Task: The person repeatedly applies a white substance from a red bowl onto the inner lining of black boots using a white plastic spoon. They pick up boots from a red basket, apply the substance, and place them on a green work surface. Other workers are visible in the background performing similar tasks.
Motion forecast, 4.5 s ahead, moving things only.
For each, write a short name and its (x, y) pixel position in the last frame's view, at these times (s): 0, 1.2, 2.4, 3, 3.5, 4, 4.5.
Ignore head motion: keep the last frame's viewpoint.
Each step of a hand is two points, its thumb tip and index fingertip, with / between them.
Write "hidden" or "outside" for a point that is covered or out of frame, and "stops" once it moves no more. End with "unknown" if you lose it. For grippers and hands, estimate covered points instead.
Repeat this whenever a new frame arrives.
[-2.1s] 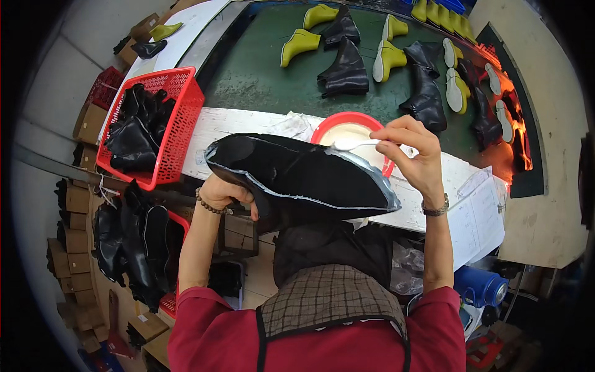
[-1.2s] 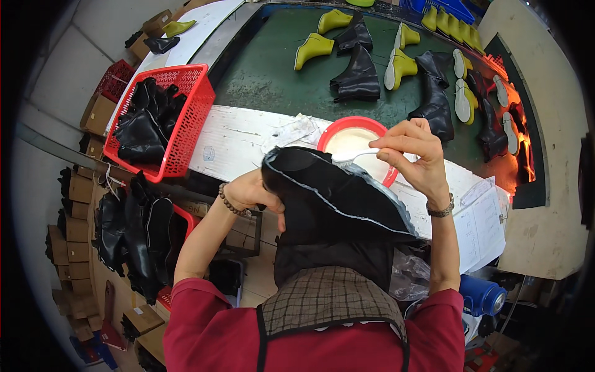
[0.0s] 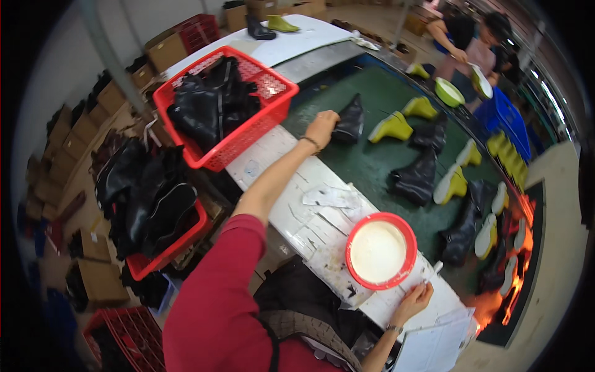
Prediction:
white plastic glue brush: (430, 276) (430, 275) (388, 279) (390, 280) (386, 280) (404, 272) (390, 269)
black boot upper: (349, 122) (381, 162) stops
black boot upper: hidden (223, 88) (214, 103) (307, 193) (309, 189) (330, 247) (342, 247)
left hand: (333, 132)/(338, 120) (201, 73)/(209, 70) (199, 98)/(195, 76) (281, 229)/(290, 194) (317, 197)/(316, 155) (330, 244)/(334, 240) (342, 230)/(344, 226)
right hand: (424, 284)/(424, 281) (420, 285)/(423, 281) (392, 288)/(399, 281) (394, 292)/(401, 286) (393, 288)/(398, 283) (408, 281)/(413, 276) (396, 279)/(402, 273)

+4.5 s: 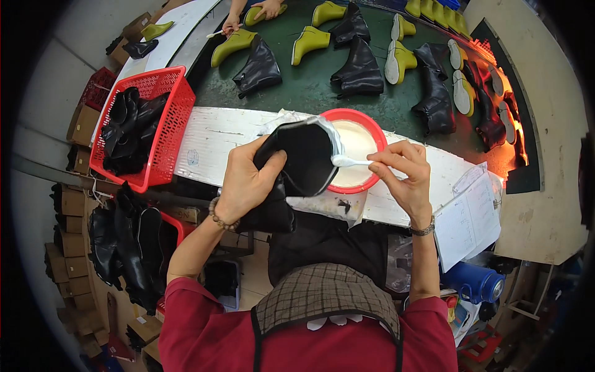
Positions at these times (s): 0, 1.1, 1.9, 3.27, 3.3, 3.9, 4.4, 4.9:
white plastic glue brush: (358, 162) (283, 162) (373, 138) (345, 182) (345, 183) (366, 153) (365, 157) (336, 139)
black boot upper: (293, 170) (276, 118) (266, 125) (296, 103) (294, 104) (264, 155) (268, 164) (297, 185)
left hand: (280, 154)/(283, 149) (257, 115)/(262, 98) (268, 167)/(240, 128) (295, 152)/(266, 108) (294, 149)/(265, 106) (225, 193)/(241, 174) (214, 208)/(235, 178) (239, 219)/(270, 202)
right hand: (371, 168)/(374, 159) (278, 174)/(283, 152) (370, 157)/(380, 142) (361, 188)/(364, 177) (359, 191)/(361, 180) (380, 155)/(383, 152) (372, 159)/(372, 151) (355, 141)/(353, 135)

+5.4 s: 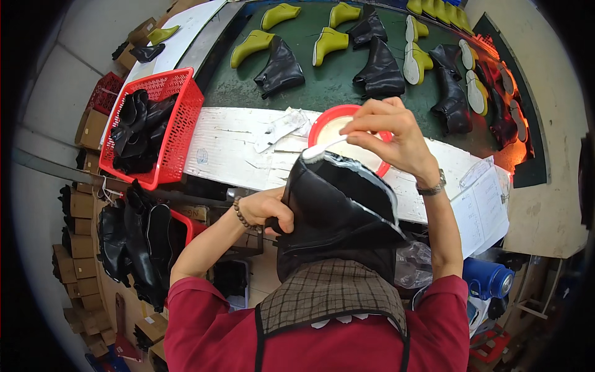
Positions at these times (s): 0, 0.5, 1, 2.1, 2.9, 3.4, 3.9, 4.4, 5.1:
white plastic glue brush: (332, 143) (380, 143) (419, 134) (415, 127) (395, 142) (370, 168) (358, 148) (366, 149) (377, 156)
black boot upper: (335, 205) (297, 161) (284, 32) (308, 22) stops
black boot upper: hidden hidden hidden (155, 105) (248, 136) (252, 128) (301, 190) (292, 180) (273, 146)
left hand: (279, 230)/(312, 218) (258, 205)/(289, 174) (280, 53)/(281, 52) (154, 109)/(150, 105) (243, 154)/(211, 133) (250, 127)/(241, 105) (293, 180)/(301, 161) (286, 166)/(292, 147) (283, 180)/(259, 127)
right hand: (353, 140)/(351, 133) (393, 145)/(392, 139) (418, 146)/(414, 146) (413, 141)/(411, 140) (407, 149)/(405, 142) (384, 172)/(383, 164) (377, 150)/(374, 137) (377, 156)/(376, 145) (387, 161)/(388, 158)

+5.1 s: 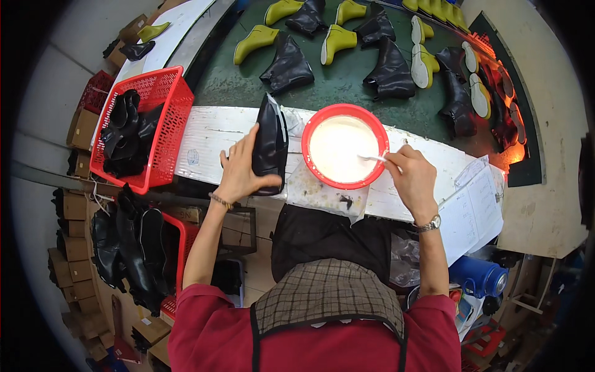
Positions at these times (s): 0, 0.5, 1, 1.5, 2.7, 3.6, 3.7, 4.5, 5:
white plastic glue brush: (377, 158) (386, 164) (367, 143) (356, 157) (379, 158) (349, 147) (351, 142) (309, 155) (415, 135)
black boot upper: (270, 147) (259, 139) (310, 152) (304, 125) (262, 138) (295, 189) (301, 188) (335, 217) (228, 94)
left hand: (280, 183)/(255, 127) (244, 188)/(243, 144) (279, 205)/(281, 158) (295, 189)/(269, 134) (239, 173)/(241, 158) (246, 206)/(255, 165) (251, 207)/(265, 167) (283, 231)/(310, 214) (228, 125)/(228, 126)
right hand: (388, 163)/(389, 161) (397, 170)/(397, 165) (379, 153)/(380, 143) (368, 164)/(370, 152) (391, 158)/(393, 156) (368, 148)/(368, 138) (372, 143)/(373, 132) (337, 148)/(334, 136) (414, 144)/(410, 146)

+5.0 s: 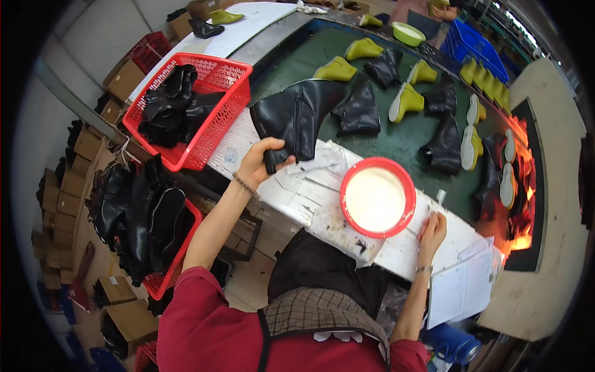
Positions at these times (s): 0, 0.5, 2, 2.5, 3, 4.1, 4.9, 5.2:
white plastic glue brush: (438, 205) (440, 207) (411, 211) (398, 222) (392, 200) (394, 214) (369, 207) (410, 175)
black boot upper: (296, 116) (295, 49) (323, 71) stops
black boot upper: hidden hidden (282, 162) (297, 166) (320, 221) (307, 170) (336, 168) (345, 189)
left hand: (279, 142)/(278, 143) (291, 63)/(284, 65) (275, 180)/(243, 145) (297, 157)/(296, 137) (324, 214)/(327, 200) (306, 197)/(298, 144) (291, 209)/(311, 173) (304, 222)/(316, 187)
right hand: (435, 213)/(431, 213) (435, 216)/(432, 215) (416, 220)/(419, 214) (406, 230)/(408, 227) (402, 208)/(405, 198) (402, 218)/(404, 216) (379, 218)/(380, 210) (415, 188)/(419, 180)

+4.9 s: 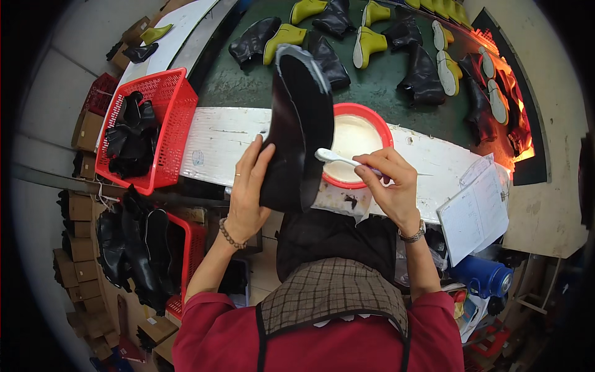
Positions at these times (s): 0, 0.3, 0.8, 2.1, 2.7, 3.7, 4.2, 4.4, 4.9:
white plastic glue brush: (346, 160) (380, 113) (349, 166) (363, 136) (345, 137) (413, 138) (415, 149) (412, 144) (414, 139)
black boot upper: (297, 130) (312, 149) (294, 100) (282, 167) (305, 181) (226, 84) (249, 45) (252, 32) (241, 79)
left hand: (268, 188)/(270, 144) (283, 197)/(278, 158) (284, 150)/(254, 111) (236, 188)/(243, 171) (259, 200)/(280, 166) (224, 114)/(216, 103) (254, 58)/(254, 58) (258, 44)/(258, 44) (222, 99)/(225, 87)
right hand: (361, 169)/(360, 160) (391, 125)/(392, 115) (363, 173)/(365, 160) (372, 142)/(373, 133) (365, 140)/(364, 131) (412, 149)/(409, 150) (408, 163)/(412, 160) (408, 157)/(410, 156) (410, 152)/(413, 148)

